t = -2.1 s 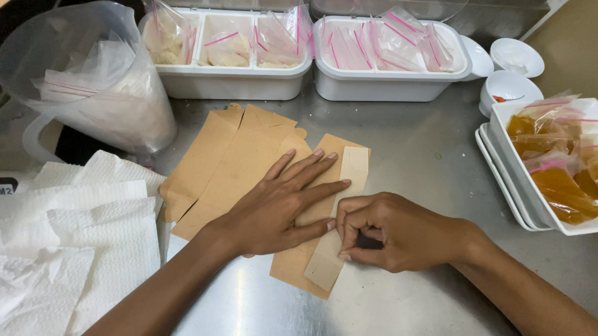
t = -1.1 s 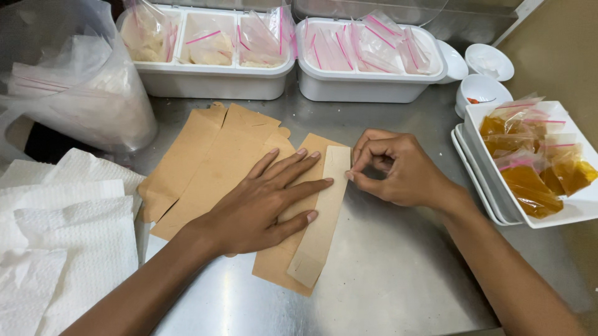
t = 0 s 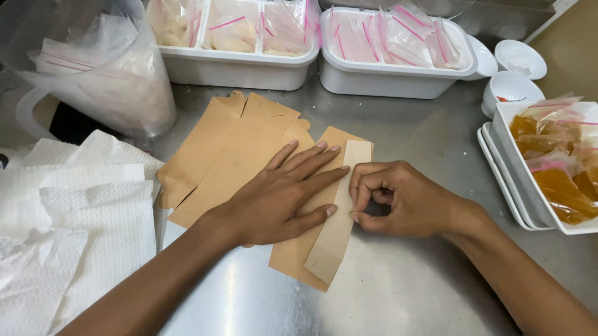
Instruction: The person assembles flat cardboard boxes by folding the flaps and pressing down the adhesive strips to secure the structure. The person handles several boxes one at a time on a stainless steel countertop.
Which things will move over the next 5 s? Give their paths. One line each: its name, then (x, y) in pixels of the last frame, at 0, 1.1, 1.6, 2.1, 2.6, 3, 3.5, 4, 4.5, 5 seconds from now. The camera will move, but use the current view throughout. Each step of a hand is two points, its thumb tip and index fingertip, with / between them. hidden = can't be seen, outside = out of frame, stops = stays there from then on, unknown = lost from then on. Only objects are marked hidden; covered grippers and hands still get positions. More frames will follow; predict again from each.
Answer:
right hand: (355, 217)/(359, 221) (366, 173)/(376, 179) (367, 171)/(375, 178) (349, 211)/(360, 216) (340, 248)/(353, 249) (337, 255)/(353, 254) (369, 165)/(375, 171) (359, 193)/(366, 198) (345, 230)/(356, 236) (339, 256)/(351, 257)

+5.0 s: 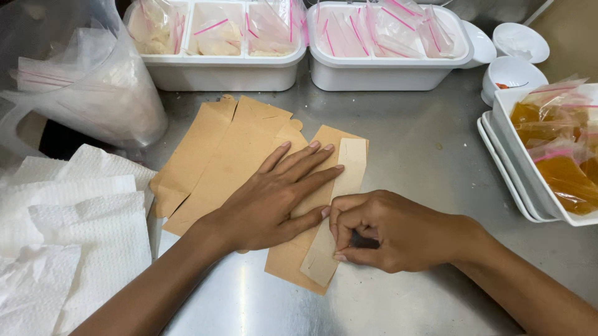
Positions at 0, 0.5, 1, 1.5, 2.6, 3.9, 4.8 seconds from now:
flat brown cardboard box blank: (257, 178) (256, 180) (258, 185) (308, 143) (282, 160) (259, 177) (259, 178)
left hand: (330, 210)/(343, 170) (331, 212)/(324, 134) (324, 183)/(332, 128) (163, 213)/(194, 72) (349, 227)/(340, 167) (337, 234)/(338, 173) (334, 235)/(338, 173)
right hand: (336, 257)/(348, 258) (354, 202)/(323, 193) (366, 212)/(358, 211) (411, 126)/(427, 114) (369, 177)/(376, 192) (344, 222)/(354, 224) (345, 251)/(360, 246)

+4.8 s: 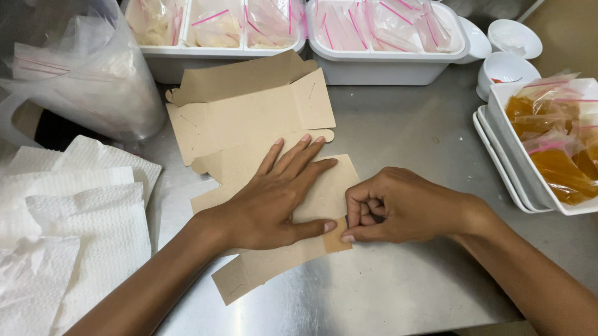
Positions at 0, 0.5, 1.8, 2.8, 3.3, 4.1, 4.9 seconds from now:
right hand: (345, 242)/(360, 237) (343, 237)/(358, 236) (346, 244)/(361, 241) (341, 216)/(378, 216) (343, 230)/(365, 234) (352, 260)/(364, 238) (343, 226)/(375, 224)

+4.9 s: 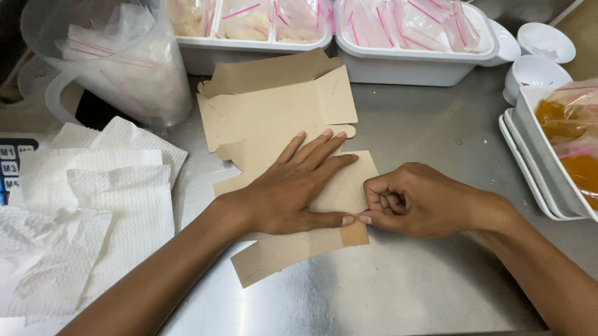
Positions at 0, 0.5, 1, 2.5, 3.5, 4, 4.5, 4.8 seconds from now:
left hand: (352, 222)/(358, 160) (352, 212)/(356, 157) (354, 184)/(355, 140) (324, 263)/(348, 167) (324, 262)/(343, 160) (320, 264)/(343, 162) (329, 279)/(345, 159) (331, 280)/(344, 159)
right hand: (360, 221)/(394, 221) (365, 252)/(383, 233) (386, 235)/(377, 207) (323, 250)/(319, 223) stops

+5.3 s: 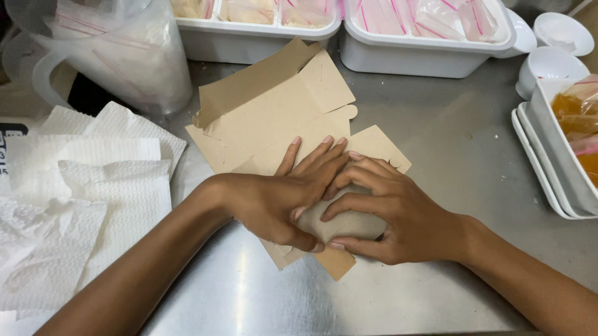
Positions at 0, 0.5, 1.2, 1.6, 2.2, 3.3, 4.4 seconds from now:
flat brown cardboard box blank: (294, 156) (294, 155) (294, 154) (294, 155) (294, 154) (294, 154) (306, 161)
left hand: (325, 254)/(350, 156) (327, 264)/(352, 154) (338, 281)/(354, 156) (332, 273)/(352, 153) (329, 262)/(351, 155) (337, 286)/(352, 152) (323, 264)/(338, 256)
right hand: (330, 247)/(325, 222) (330, 247)/(325, 222) (330, 246)/(328, 221) (330, 247)/(326, 222) (330, 247)/(326, 222) (332, 246)/(328, 221) (427, 208)/(400, 202)

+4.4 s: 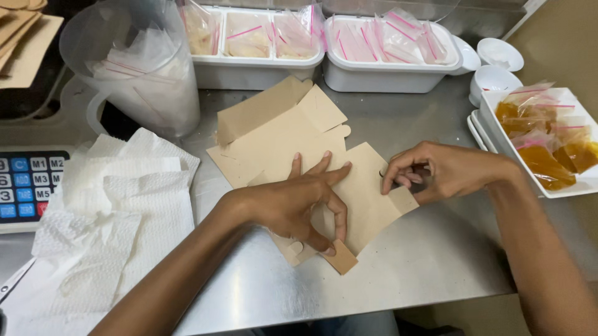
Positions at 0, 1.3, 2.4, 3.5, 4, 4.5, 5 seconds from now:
flat brown cardboard box blank: (304, 171) (309, 160) (314, 163) (300, 178) (302, 175) (300, 182) (303, 176)
left hand: (327, 255)/(339, 247) (345, 222)/(305, 228) (322, 227)/(342, 217) (373, 263)/(373, 240) (341, 245)/(365, 175) (331, 259)/(365, 195) (345, 236)/(351, 165)
right hand: (408, 203)/(386, 199) (380, 171)/(390, 164) (398, 179)/(390, 176) (386, 178)/(404, 176) (416, 160)/(382, 178) (380, 210)/(374, 201) (353, 218)/(354, 208)

